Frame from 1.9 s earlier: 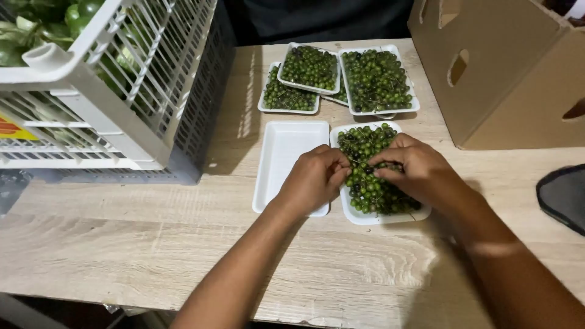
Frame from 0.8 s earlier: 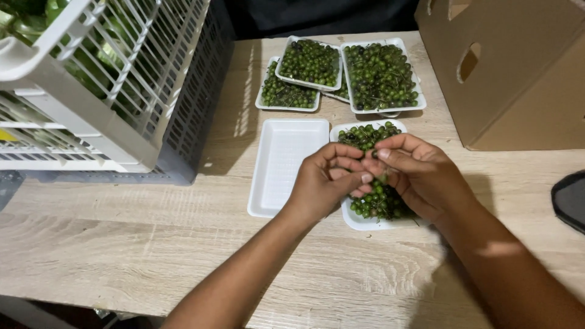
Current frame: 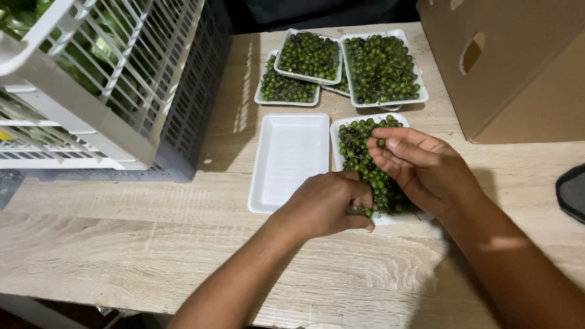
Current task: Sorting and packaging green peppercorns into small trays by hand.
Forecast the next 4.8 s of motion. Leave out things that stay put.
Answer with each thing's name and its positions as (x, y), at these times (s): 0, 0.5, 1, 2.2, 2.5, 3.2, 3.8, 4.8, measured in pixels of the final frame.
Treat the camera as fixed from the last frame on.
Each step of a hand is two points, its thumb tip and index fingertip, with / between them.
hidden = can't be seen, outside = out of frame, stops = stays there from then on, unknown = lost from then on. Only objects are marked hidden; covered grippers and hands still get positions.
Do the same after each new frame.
olive-green peppercorn: (381, 143) (377, 143) hidden hidden hidden (304, 134) (299, 139) (317, 127)
left hand: (367, 225)/(368, 209) (351, 182)/(361, 171) (355, 159)/(360, 144) (364, 174)/(366, 167) (348, 151)/(363, 148) (301, 141)/(304, 132) (291, 142)/(294, 130) (361, 179)/(372, 164)
right hand: (389, 141)/(375, 131) (383, 148)/(375, 133) (372, 157)/(379, 146) (386, 149)/(386, 134) (374, 161)/(379, 152) (365, 182)/(356, 175) (371, 184)/(359, 174) (454, 129)/(446, 125)

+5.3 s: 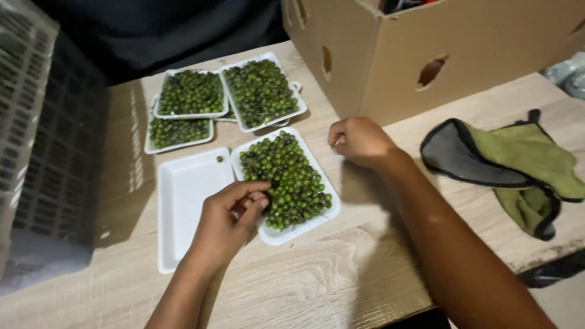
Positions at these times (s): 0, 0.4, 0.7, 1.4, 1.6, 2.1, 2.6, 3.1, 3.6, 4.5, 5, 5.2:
green peppercorn: hidden hidden hidden hidden hidden hidden hidden (279, 169) (269, 173) (253, 180) (262, 179) (266, 178)
left hand: (265, 203)/(270, 186) (264, 202)/(269, 187) (261, 196)/(267, 186) (263, 195)/(265, 180) (269, 195)/(263, 170) (260, 184)/(263, 173) (244, 173)/(254, 176) (260, 190)/(265, 176) (262, 185)/(270, 185) (246, 186)/(253, 177) (258, 188)/(261, 180) (261, 189)/(262, 180)
right hand: (337, 147)/(332, 144) (338, 146)/(332, 146) (307, 155)/(296, 151) (282, 180)/(275, 176) (277, 180)/(273, 183) (280, 175)/(275, 180) (294, 184)/(294, 185) (282, 164)/(278, 167) (268, 185)/(267, 180) (288, 193)/(280, 190) (275, 185)/(265, 179) (274, 187)/(263, 178)

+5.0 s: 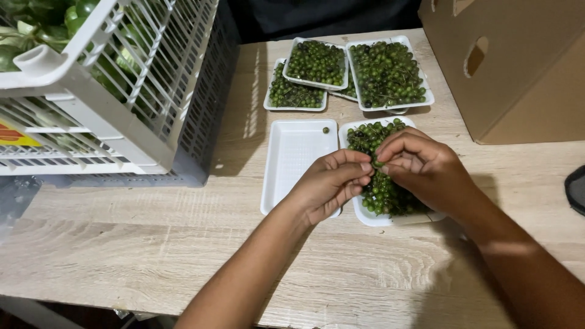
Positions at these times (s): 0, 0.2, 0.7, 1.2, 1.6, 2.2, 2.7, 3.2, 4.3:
green peppercorn: (368, 162) (374, 162) (331, 148) (296, 136) (318, 130) stops
dark peppercorn: hidden hidden hidden (282, 146) (305, 140) (313, 186) (313, 186) hidden hidden
left hand: (365, 168)/(369, 162) (369, 170)/(371, 162) (298, 128)/(305, 122) (279, 114)/(296, 121) (277, 113)/(301, 114) (303, 118)/(316, 113) (294, 115)/(310, 114) (341, 140)/(351, 139) (352, 151)/(378, 154)
right hand: (386, 171)/(379, 162) (384, 172)/(377, 160) (394, 154)/(388, 137) (397, 148)/(392, 137) (396, 150)/(389, 145) (404, 166)/(400, 162) (397, 173)/(395, 168) (400, 151)/(389, 140) (381, 167)/(375, 159)

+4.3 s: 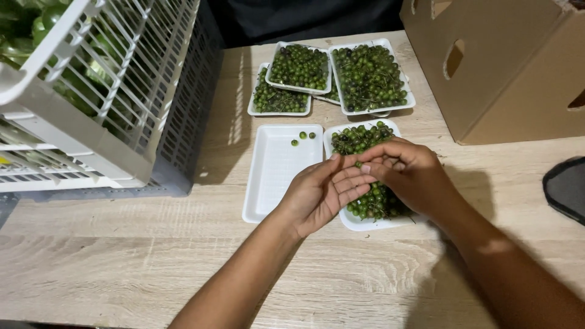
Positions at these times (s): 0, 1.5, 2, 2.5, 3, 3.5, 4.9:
small handful of green peppercorns: (358, 164) (333, 151) (333, 159) (347, 172) (354, 171) (342, 167) (333, 165)
left hand: (337, 156)/(363, 158) (318, 142)/(340, 143) (319, 143)/(340, 145) (335, 153)/(357, 158) (337, 155)/(359, 161) (336, 158)/(350, 156) (327, 150)/(344, 152)
right hand: (365, 172)/(359, 163) (421, 144)/(427, 148) (378, 184)/(371, 178) (372, 165)/(364, 155) (367, 174)/(361, 156) (376, 163)/(371, 156) (373, 182)/(367, 182)

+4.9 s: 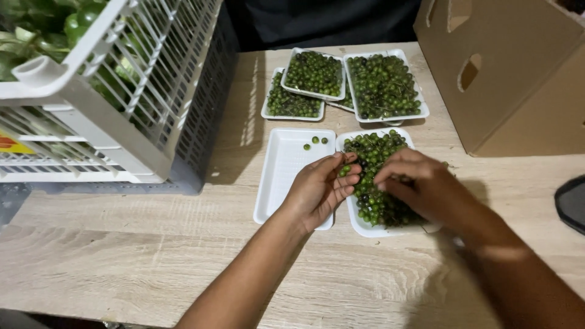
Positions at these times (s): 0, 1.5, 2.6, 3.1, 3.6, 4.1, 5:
small handful of green peppercorns: (344, 170) (344, 173) (353, 177) (352, 176) (340, 166) (347, 173) (353, 179)
left hand: (339, 156)/(356, 158) (337, 159)/(355, 161) (349, 160)/(366, 164) (347, 155)/(367, 163) (334, 149)/(352, 150) (342, 154)/(361, 160) (351, 157)/(371, 163)
right hand: (384, 188)/(379, 189) (414, 167)/(405, 161) (386, 179)/(379, 173) (387, 169)/(378, 155) (405, 175)/(401, 177) (398, 173)/(397, 174) (389, 171)/(378, 163)

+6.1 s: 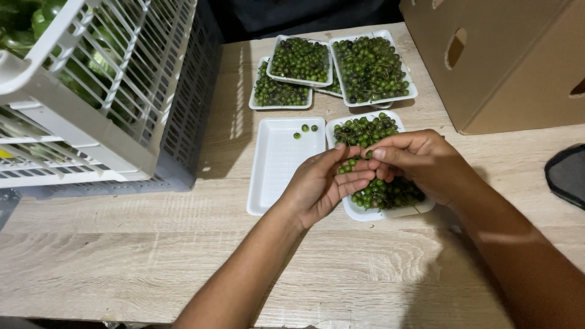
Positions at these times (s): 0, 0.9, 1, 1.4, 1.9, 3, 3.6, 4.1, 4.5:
small handful of green peppercorns: (346, 166) (343, 168) (341, 167) (334, 160) (332, 149) (342, 158) (331, 154) stops
yellowish-green peppercorn: (369, 154) (423, 147) (428, 146) (446, 143) hidden hidden (449, 141) stops
left hand: (341, 145)/(364, 149) (339, 149)/(359, 153) (334, 148)/(356, 152) (313, 135)/(343, 146) (295, 125)/(340, 135) (314, 129)/(352, 141) (303, 127)/(341, 136) (307, 128)/(343, 135) (308, 128)/(346, 136)
right hand: (376, 151)/(368, 160) (457, 130)/(458, 131) (459, 131)/(462, 139) (452, 136)/(450, 148) (401, 155)/(393, 154) (384, 159)/(381, 158) (381, 167)/(377, 169) (390, 191)/(376, 190) (383, 179)/(380, 182)

